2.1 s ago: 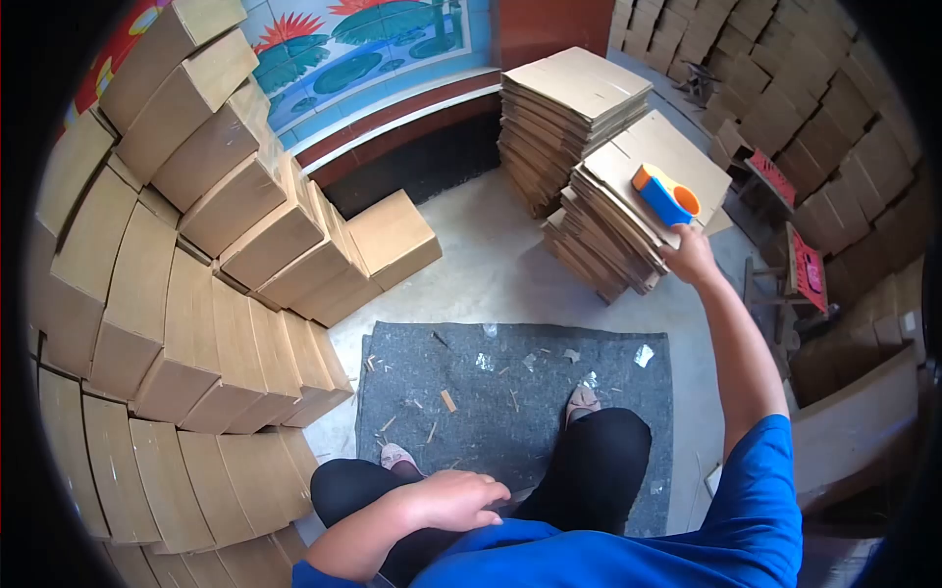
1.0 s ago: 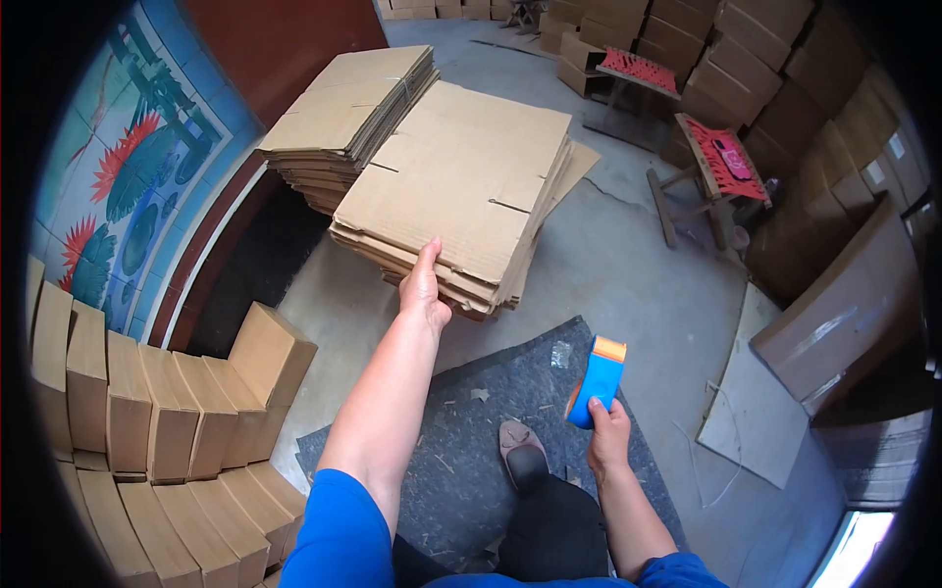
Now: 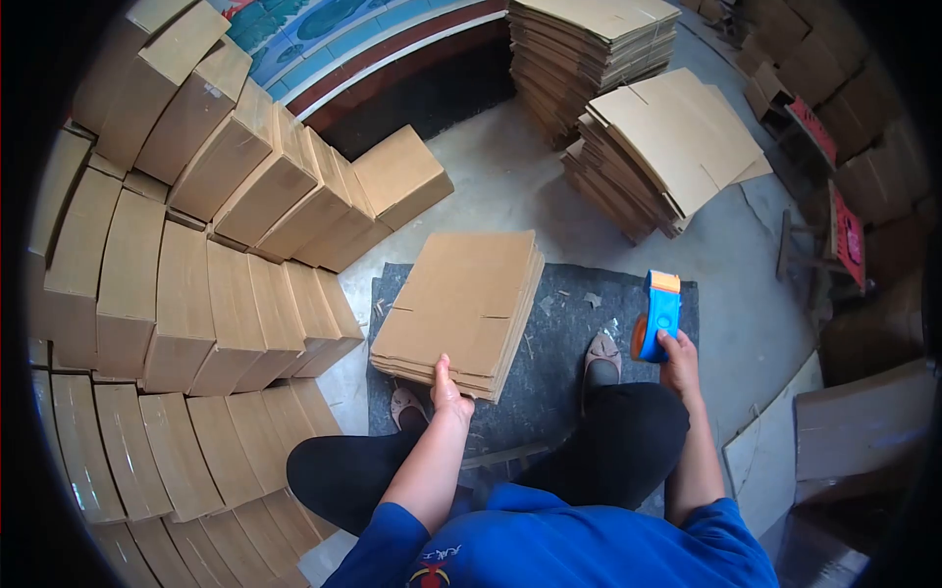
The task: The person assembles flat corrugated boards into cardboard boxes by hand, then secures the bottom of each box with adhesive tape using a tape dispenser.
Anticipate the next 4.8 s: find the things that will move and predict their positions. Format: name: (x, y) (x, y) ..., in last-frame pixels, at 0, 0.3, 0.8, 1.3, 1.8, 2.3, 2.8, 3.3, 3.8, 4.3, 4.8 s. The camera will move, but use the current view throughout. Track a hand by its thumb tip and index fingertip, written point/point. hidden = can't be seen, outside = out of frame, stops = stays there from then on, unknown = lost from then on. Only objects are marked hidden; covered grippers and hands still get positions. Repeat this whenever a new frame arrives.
blue and orange tape dispenser: (656, 316) (656, 325) (659, 322) (546, 316) (506, 345) (524, 370) hidden hidden hidden (586, 377) (581, 377)
bundle of flat cardboard boards: (458, 310) (440, 338) (464, 378) stops
brown cardboard box: hidden hidden (488, 327) (491, 321) (476, 330) (486, 344) (481, 349) (467, 350) (459, 339) (469, 345) (465, 338)
left hand: (445, 353)/(450, 355) (501, 382)/(504, 389) (447, 386)/(429, 378) (480, 394)/(455, 398) (483, 421)/(472, 387) (479, 329)/(467, 322) (440, 327)/(439, 333) (419, 303)/(410, 291) (490, 381)/(477, 384) (467, 301)/(459, 263) (481, 338)/(471, 304)
right hand: (661, 331)/(657, 328) (660, 338)/(658, 334) (663, 340)/(662, 336) (563, 325)/(575, 302) (494, 359)/(524, 359) (474, 359)/(516, 353) (523, 359)/(535, 358) (516, 379)/(531, 379) (507, 373)/(524, 375) stops

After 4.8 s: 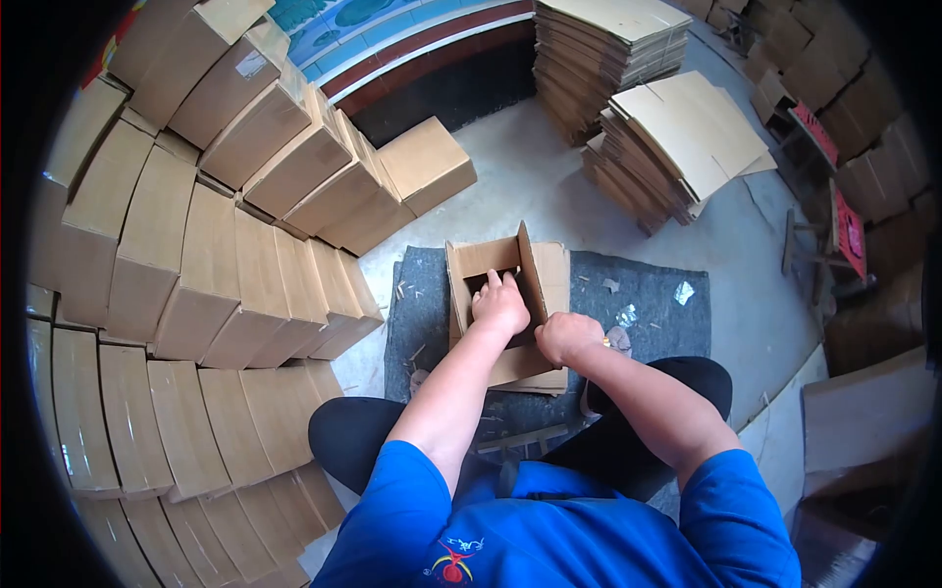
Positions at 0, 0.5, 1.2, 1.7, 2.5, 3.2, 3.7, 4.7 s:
blue and orange tape dispenser: (612, 341) (581, 334) (544, 289) (544, 292) (541, 281) (551, 269) (525, 283) (534, 243)
brown cardboard box: (499, 306) (492, 305) (495, 304) (498, 314) (495, 297) (454, 298) (454, 298) (484, 287)
left hand: (514, 306)/(504, 275) (521, 301)/(477, 279) (505, 314)/(491, 286) (510, 339)/(492, 289) (491, 334)/(488, 301) (450, 237)/(499, 258) (469, 269)/(484, 273) (450, 274)/(453, 277)
right hand: (544, 329)/(557, 339) (521, 337)/(529, 296) (503, 267)/(512, 229) (502, 273)/(514, 244) (515, 265)/(524, 240) (574, 250)/(574, 246) (535, 256)/(550, 272) (530, 237)/(556, 234)

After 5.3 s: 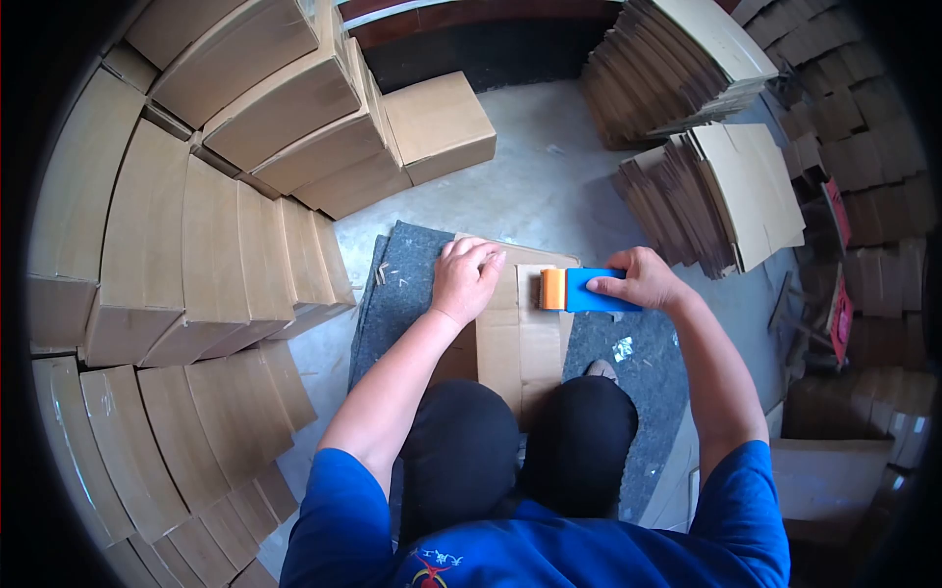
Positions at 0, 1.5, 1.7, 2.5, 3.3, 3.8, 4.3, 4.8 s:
blue and orange tape dispenser: (584, 290) (602, 312) (622, 324) (626, 448) (592, 405) (593, 403) (629, 400) (589, 398)
left hand: (501, 258)/(495, 252) (453, 273)/(474, 273) (437, 284)/(422, 278) (559, 423)/(578, 410) (466, 382)/(466, 384) (471, 390)/(458, 378) (550, 421)/(533, 368) (552, 420)/(534, 368)
right hand: (589, 286)/(609, 284) (560, 310)/(555, 282) (579, 309)/(584, 306) (655, 446)/(661, 418) (596, 406)/(621, 394) (599, 404)/(622, 393) (634, 402)/(651, 388) (589, 397)/(613, 390)

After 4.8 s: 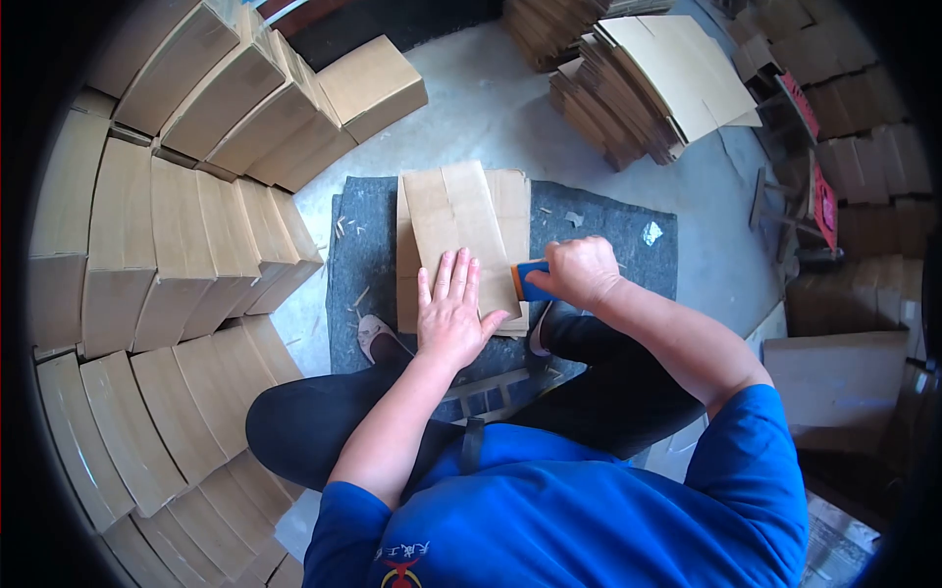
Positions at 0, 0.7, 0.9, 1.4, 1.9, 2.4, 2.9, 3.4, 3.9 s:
blue and orange tape dispenser: (536, 281) (487, 370) (537, 350) (594, 265) (533, 298) (509, 303) (473, 252) (469, 255) (482, 250)
brown cardboard box: (461, 245) (466, 249) (474, 250) (481, 257) (469, 257) stops
left hand: (503, 311)/(472, 258) (438, 183)/(419, 163) (403, 194)/(389, 203) (402, 263)/(397, 273) (439, 270)/(486, 281) (444, 292)/(453, 296) (367, 255)/(367, 270) (398, 267)/(386, 279) (407, 248)/(406, 246)
right hand: (534, 278)/(561, 269) (490, 363)/(501, 346) (523, 337)/(542, 318) (593, 253)/(603, 246) (552, 299)/(558, 269) (521, 293)/(542, 280) (476, 242)/(510, 229) (470, 248)/(506, 237) (485, 245)/(521, 234)

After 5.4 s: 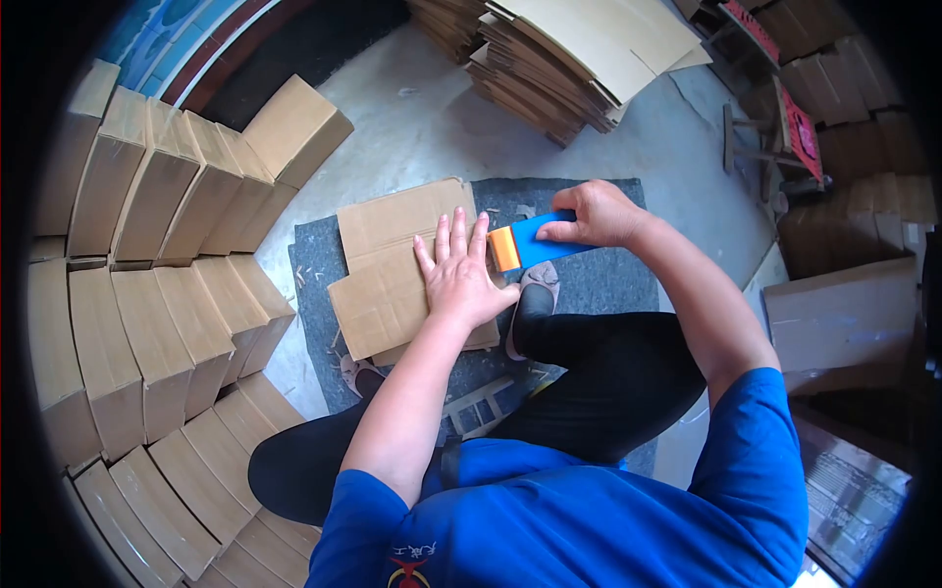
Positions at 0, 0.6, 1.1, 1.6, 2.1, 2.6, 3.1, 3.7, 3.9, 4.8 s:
blue and orange tape dispenser: (531, 243) (526, 251) (556, 265) (542, 291) (524, 323) (527, 325) (500, 318) (470, 207) (468, 173) (337, 88)
brown cardboard box: (417, 294) (421, 290) (417, 292) (403, 299) (404, 309) (406, 302) (364, 276) (356, 209) (360, 177) (281, 102)
left hand: (512, 288)/(480, 215) (511, 292)/(494, 232) (469, 282)/(470, 258) (443, 314)/(424, 279) (360, 323)/(325, 301) (326, 329)/(348, 309) (318, 329)/(296, 308) (361, 304)/(347, 297) (368, 265)/(354, 264) (277, 171)/(256, 174)
right hand: (545, 237)/(571, 221) (531, 252)/(553, 239) (515, 281)/(506, 263) (473, 280)/(510, 277) (507, 332)/(504, 275) (504, 332)/(502, 291) (453, 303)/(457, 251) (465, 211)/(466, 199) (459, 171)/(462, 159) (340, 79)/(342, 80)

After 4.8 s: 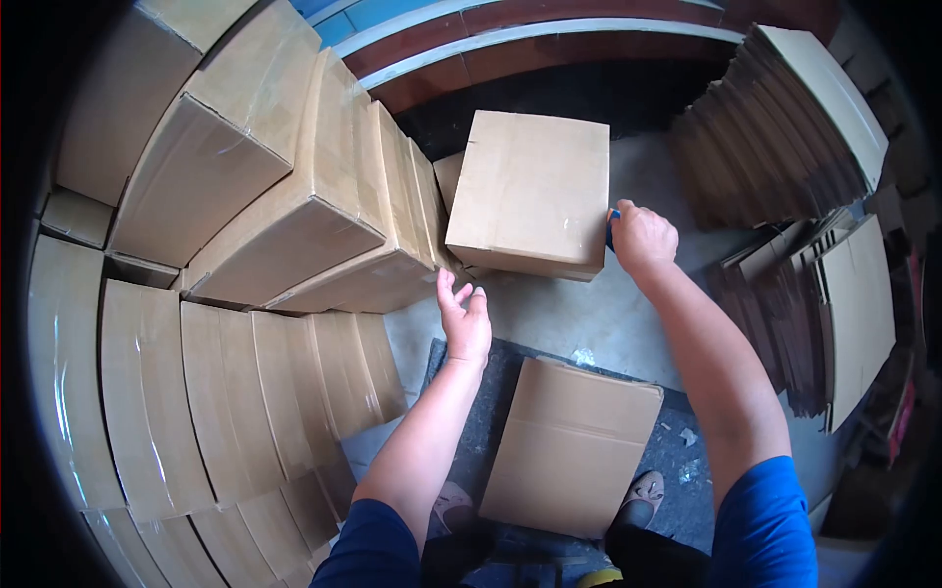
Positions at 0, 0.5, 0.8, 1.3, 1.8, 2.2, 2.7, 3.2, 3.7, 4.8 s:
blue and orange tape dispenser: (612, 228) (610, 203) (596, 283) (564, 264) (549, 281) (563, 286) (647, 535) (683, 578) outside hidden
brown cardboard box: (530, 191) (515, 180) (523, 182) (496, 181) stops
brown cardboard box: (571, 447) (571, 447) (571, 447) (571, 447) (571, 447) (571, 447) (572, 447) (574, 464) (579, 543) (557, 536)
left hand: (487, 291)/(450, 267) (499, 284)/(462, 244) (484, 256)/(447, 222) (502, 312)/(484, 284) (541, 407)/(547, 392) (536, 424)/(540, 410) (499, 453)/(494, 446) (519, 501)/(513, 491) outside/(573, 561) (520, 540)/(507, 528)
right hand: (623, 221)/(622, 219) (625, 208)/(622, 201) (601, 266)/(617, 238) (573, 239)/(595, 206) (541, 239)/(542, 180) (560, 255)/(543, 195) (639, 518)/(643, 473) (689, 571)/(694, 543) outside/(617, 579) outside

